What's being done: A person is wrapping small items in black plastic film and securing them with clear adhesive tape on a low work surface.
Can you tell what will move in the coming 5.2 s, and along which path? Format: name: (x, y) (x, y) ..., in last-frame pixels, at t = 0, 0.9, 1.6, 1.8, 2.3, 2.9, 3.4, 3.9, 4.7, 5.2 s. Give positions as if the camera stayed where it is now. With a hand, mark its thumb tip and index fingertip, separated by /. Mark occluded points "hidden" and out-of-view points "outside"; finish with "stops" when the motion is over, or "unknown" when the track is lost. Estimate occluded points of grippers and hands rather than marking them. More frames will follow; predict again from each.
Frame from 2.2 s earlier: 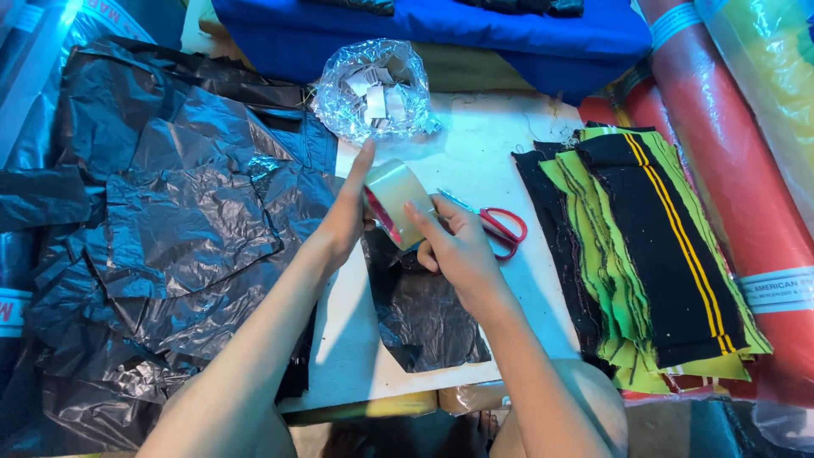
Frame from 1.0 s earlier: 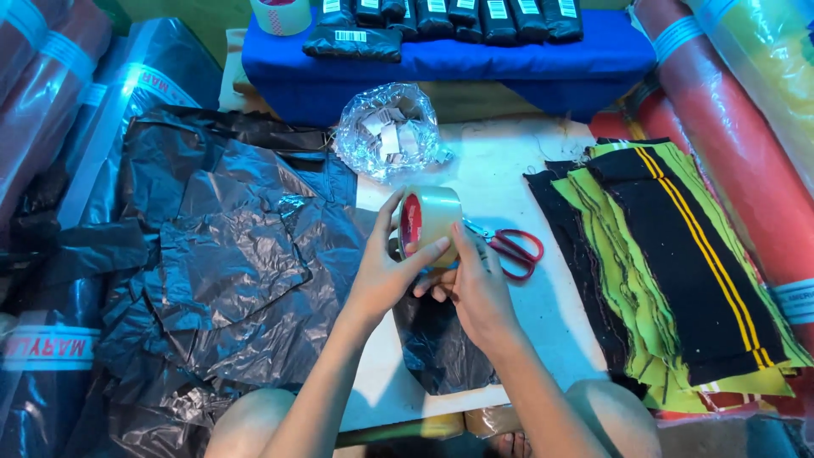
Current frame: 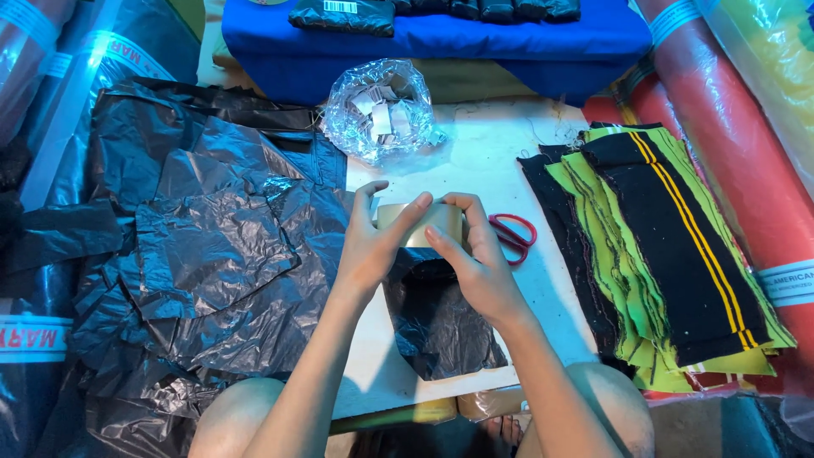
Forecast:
clear tape roll with red core: (420, 225) (417, 234) (418, 241) (418, 240) (423, 219) (430, 216) (427, 201) (423, 205) (413, 226) (414, 226)
left hand: (427, 196)/(385, 181) (434, 201)/(388, 176) (446, 220)/(390, 168) (446, 221)/(390, 168) (422, 196)/(379, 167) (454, 248)/(413, 154) (438, 214)/(369, 150) (437, 205)/(362, 147) (402, 183)/(405, 199) (415, 194)/(405, 211)
right hand: (435, 228)/(438, 208) (437, 231)/(429, 238) (450, 247)/(432, 242) (446, 244)/(432, 243) (456, 222)/(440, 219) (463, 222)/(446, 212) (457, 212)/(437, 212) (455, 219)/(441, 221) (410, 236)/(406, 227) (421, 238)/(413, 225)

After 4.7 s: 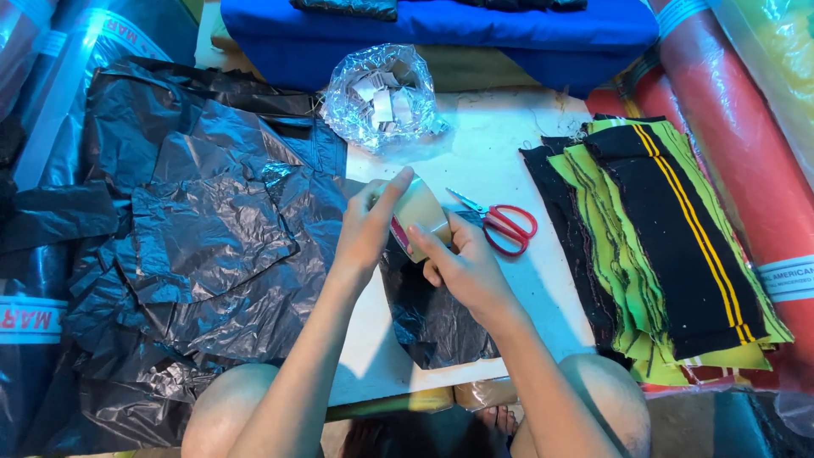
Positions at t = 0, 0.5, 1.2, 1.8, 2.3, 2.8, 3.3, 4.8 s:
clear tape roll with red core: (417, 218) (419, 217) (425, 217) (439, 202) (447, 212) (426, 192) (414, 198) (431, 200)
left hand: (408, 173)/(409, 190) (420, 185)/(409, 202) (432, 181)/(405, 180) (446, 213)/(419, 159) (452, 227)/(428, 172) (428, 191)/(388, 155) (419, 180)/(376, 168) (445, 199)/(403, 161)
right hand: (415, 226)/(410, 218) (426, 230)/(417, 216) (429, 228)/(423, 220) (460, 196)/(441, 216) (483, 193)/(453, 237) (457, 202)/(434, 209) (425, 222)/(441, 174) (444, 229)/(436, 201)

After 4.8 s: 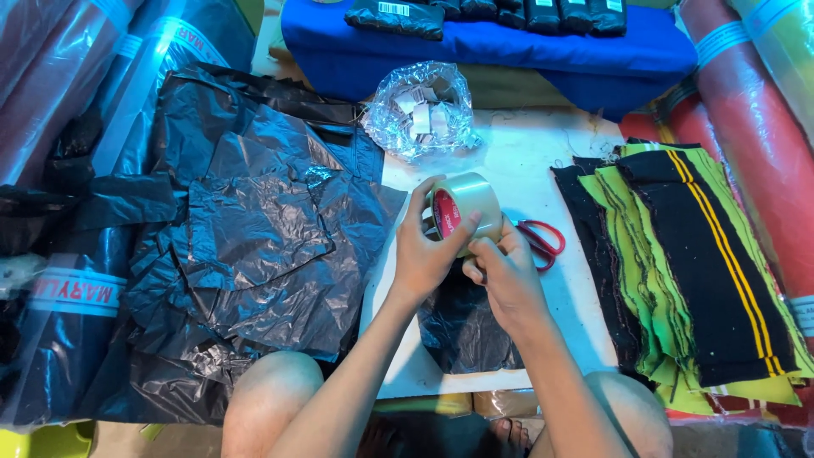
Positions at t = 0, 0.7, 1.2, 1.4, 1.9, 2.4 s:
clear tape roll with red core: (464, 212) (465, 210) (464, 217) (464, 216) (460, 220) (455, 246)
left hand: (479, 212)/(439, 174) (476, 205)/(438, 175) (471, 198)/(436, 178) (474, 202)/(435, 179) (474, 199)/(432, 185) (460, 205)/(455, 220)

